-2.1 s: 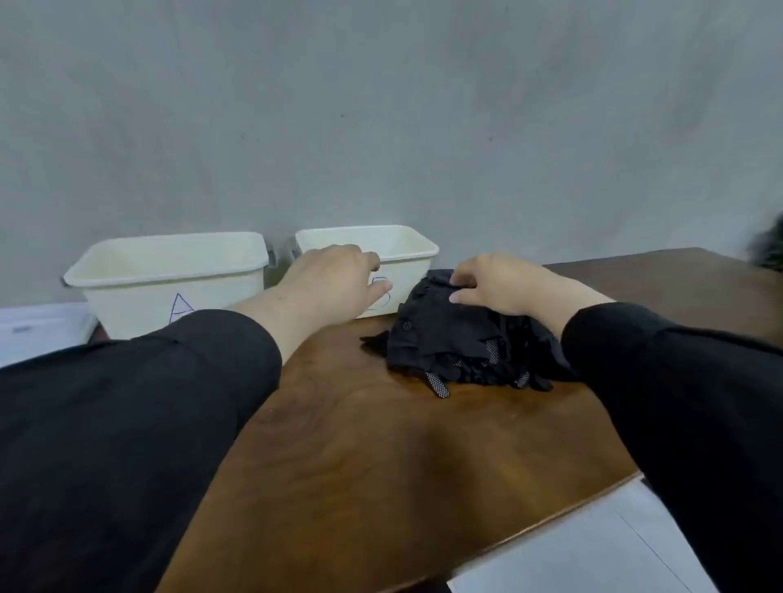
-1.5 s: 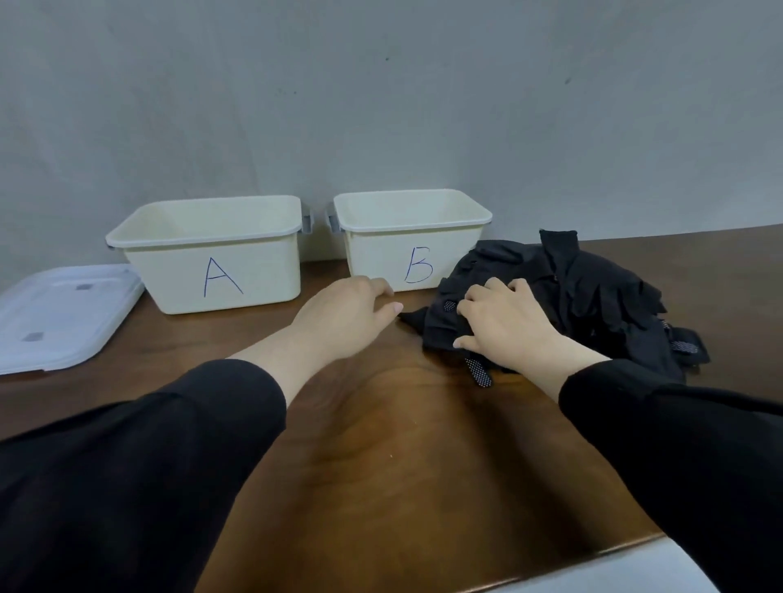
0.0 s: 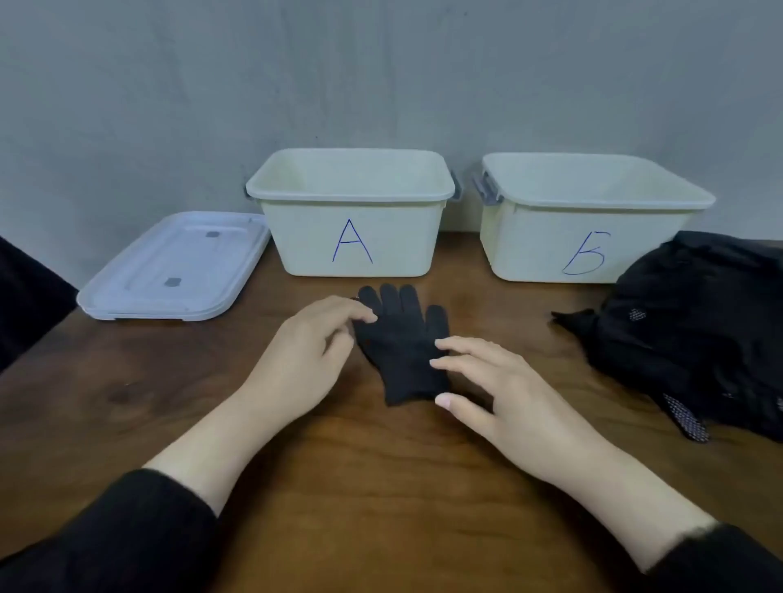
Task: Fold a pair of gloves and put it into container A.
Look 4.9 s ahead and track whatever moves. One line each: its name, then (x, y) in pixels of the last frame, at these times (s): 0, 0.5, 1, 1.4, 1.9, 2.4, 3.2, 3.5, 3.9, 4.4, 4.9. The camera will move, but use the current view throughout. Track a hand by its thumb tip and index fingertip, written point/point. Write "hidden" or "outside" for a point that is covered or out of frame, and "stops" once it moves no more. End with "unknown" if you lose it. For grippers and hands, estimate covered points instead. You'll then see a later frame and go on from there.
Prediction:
black knit glove with dotted palm: hidden hidden hidden (724, 333) (770, 319) (612, 359) (532, 306) (528, 304) (411, 217) (395, 344) (400, 340)
left hand: (339, 329)/(373, 321) (392, 373)/(397, 347) (533, 381)/(532, 371) (624, 388)/(617, 369) (596, 368)/(602, 340) (556, 330)/(562, 352) (489, 339)/(542, 310) (347, 326)/(363, 314) (335, 333)/(350, 322) (375, 349)/(378, 329) (394, 386)/(396, 389)
right hand: (440, 396)/(425, 358) (433, 390)/(418, 376) (555, 356)/(554, 365) (715, 349)/(721, 314) outside (613, 294)/(598, 312) (529, 270)/(518, 269) (503, 226)/(496, 222) (440, 189)/(425, 191) (427, 371)/(422, 350) (435, 397)/(424, 371)

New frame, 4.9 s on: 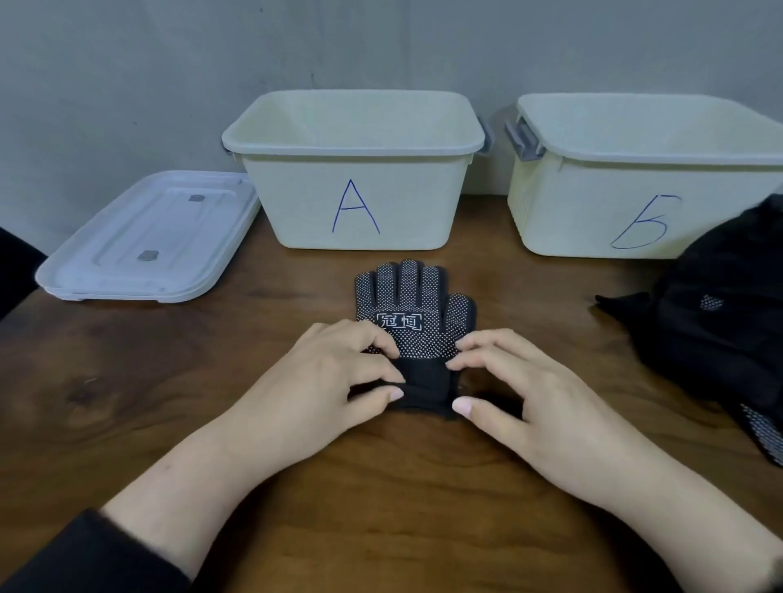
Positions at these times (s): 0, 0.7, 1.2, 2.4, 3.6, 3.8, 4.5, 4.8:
black knit glove with dotted palm: hidden (415, 390) (412, 340) hidden hidden hidden hidden hidden
black knit glove with dotted palm: (412, 335) (410, 337) (406, 326) (402, 343) (411, 332) (398, 311) (344, 316) (334, 269)
left hand: (404, 393)/(407, 392) (406, 392)/(413, 392) (396, 354)/(394, 326) (380, 340)/(387, 304) (337, 292)/(352, 280) (307, 278)/(316, 270) (310, 273)/(338, 276) (262, 241)/(276, 236)
right hand: (456, 409)/(442, 374) (445, 398)/(442, 389) (440, 353)/(439, 319) (435, 331)/(423, 325) (399, 328)/(403, 319) (404, 305)/(400, 300) (357, 286)/(339, 288) (362, 249)/(344, 253)

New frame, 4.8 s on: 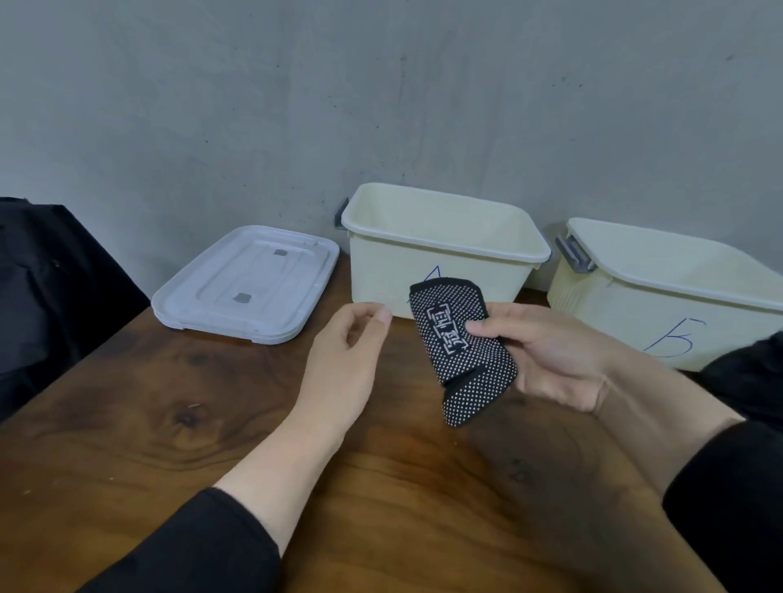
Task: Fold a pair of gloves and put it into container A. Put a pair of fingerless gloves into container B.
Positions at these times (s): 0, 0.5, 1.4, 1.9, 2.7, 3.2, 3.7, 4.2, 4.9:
black knit glove with dotted palm: (459, 346) (468, 145) (381, 247) (384, 222) hidden hidden hidden hidden hidden
black fingerless glove: hidden hidden hidden hidden outside (750, 457) outside (703, 416) (565, 402)
left hand: (381, 311)/(388, 307) (348, 211)/(354, 196) (357, 207)/(363, 195) (366, 195)/(367, 192) (607, 427)/(622, 411) (627, 438)/(631, 423) (620, 408)/(619, 380) (618, 403)/(636, 397) (465, 336)/(473, 324)
right hand: (465, 331)/(438, 329) (482, 150)/(470, 148) (391, 260)/(385, 255) (425, 171)/(422, 179) (650, 447)/(633, 430) (735, 453)/(731, 454) outside (737, 378)/(709, 379) (558, 451)/(552, 382)

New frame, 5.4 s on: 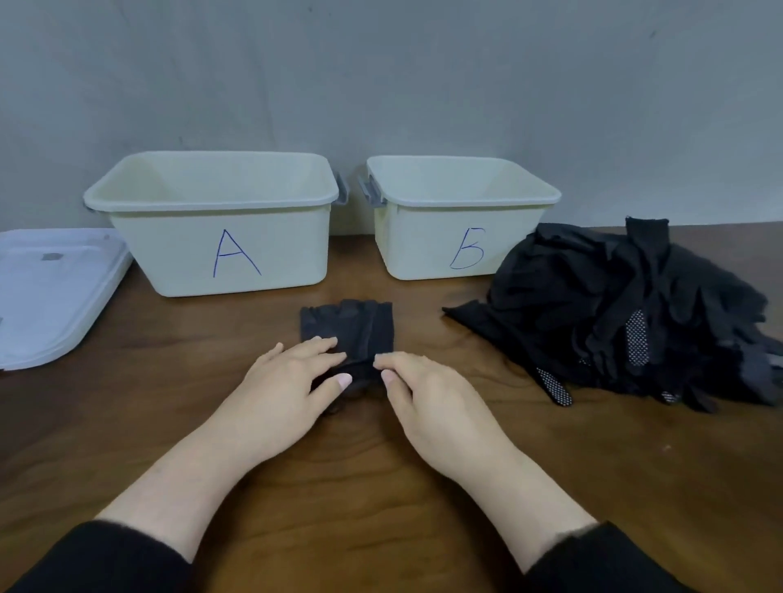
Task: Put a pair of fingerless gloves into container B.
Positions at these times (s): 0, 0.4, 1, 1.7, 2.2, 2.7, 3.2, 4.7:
black knit glove with dotted palm: (645, 281) (645, 281) (645, 281) (661, 254) (543, 271) (252, 237) (232, 371) (231, 376)
left hand: (345, 371)/(347, 343) (357, 362)/(365, 337) (526, 381)/(524, 352) (504, 352)/(505, 329) (473, 271)/(470, 241) (180, 223)/(202, 228) (164, 354)/(187, 347) (486, 386)/(489, 370)
right hand: (387, 368)/(372, 353) (425, 345)/(413, 339) (614, 292)/(605, 286) (688, 202)/(669, 215) (574, 198)/(552, 212) (267, 177)/(263, 176) (212, 458)/(203, 414) (619, 282)/(651, 263)

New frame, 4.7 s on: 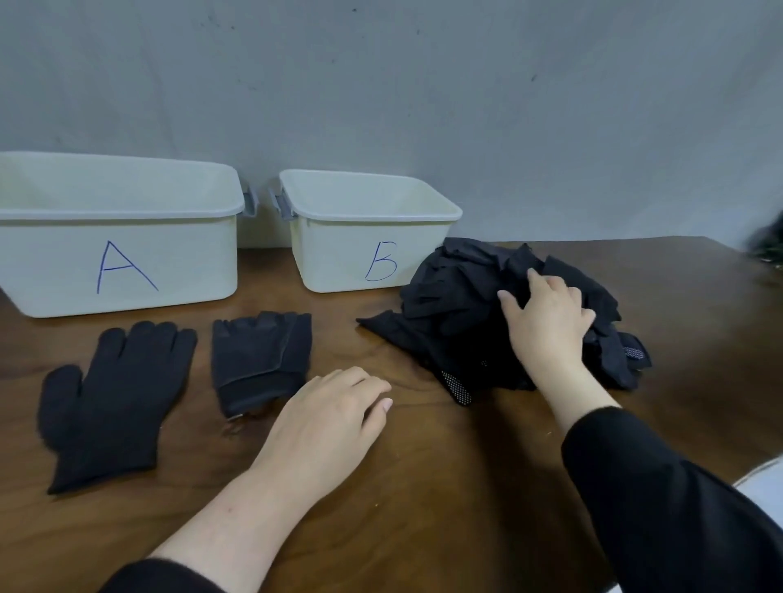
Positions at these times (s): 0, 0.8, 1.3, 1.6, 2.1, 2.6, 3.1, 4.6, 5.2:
black knit glove with dotted palm: (116, 401) (116, 401) (116, 401) (116, 401) (116, 401) (116, 401) (116, 401) hidden (119, 441)
black knit glove with dotted palm: (526, 306) (332, 373) (324, 385) (312, 381) (328, 351) (209, 318) (59, 396) (109, 399) (97, 396)
left hand: (389, 392)/(394, 377) (272, 331)/(280, 312) (261, 341)/(283, 337) (256, 341)/(284, 345) (229, 311)/(318, 320) outside/(2, 385) outside (57, 410)/(76, 389) (79, 444)/(86, 449)
right hand: (508, 290)/(533, 273) (344, 323)/(318, 344) (349, 350)/(337, 357) (379, 316)/(368, 320) (314, 339)/(302, 318) (215, 212)/(207, 234) (63, 400)/(61, 371) (104, 492)/(99, 444) (75, 473)/(93, 436)

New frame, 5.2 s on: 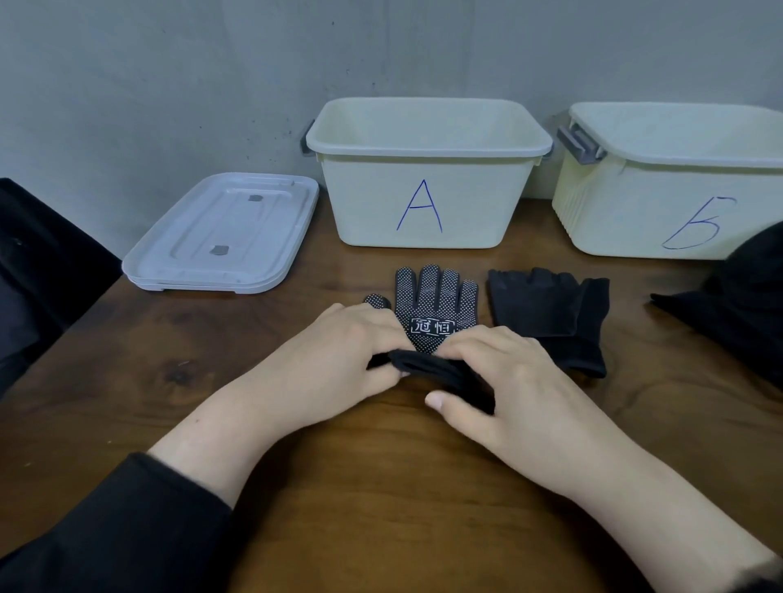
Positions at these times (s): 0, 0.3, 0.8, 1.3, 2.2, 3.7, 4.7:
black knit glove with dotted palm: (426, 367) (430, 340) (421, 347) (424, 338) hidden hidden hidden
black knit glove with dotted palm: (432, 325) (429, 323) (426, 320) (424, 321) (429, 320) (377, 287) (394, 242)
left hand: (412, 364)/(418, 370) (406, 341)/(403, 339) (391, 348)/(413, 338) (402, 340)/(409, 337) (398, 333)/(411, 309) (342, 263)/(366, 258) (312, 225)/(341, 223)
right hand: (429, 392)/(426, 360) (441, 345)/(441, 320) (443, 350)/(435, 351) (447, 345)/(436, 336) (426, 294)/(424, 293) (384, 256)/(361, 261) (410, 223)/(382, 219)

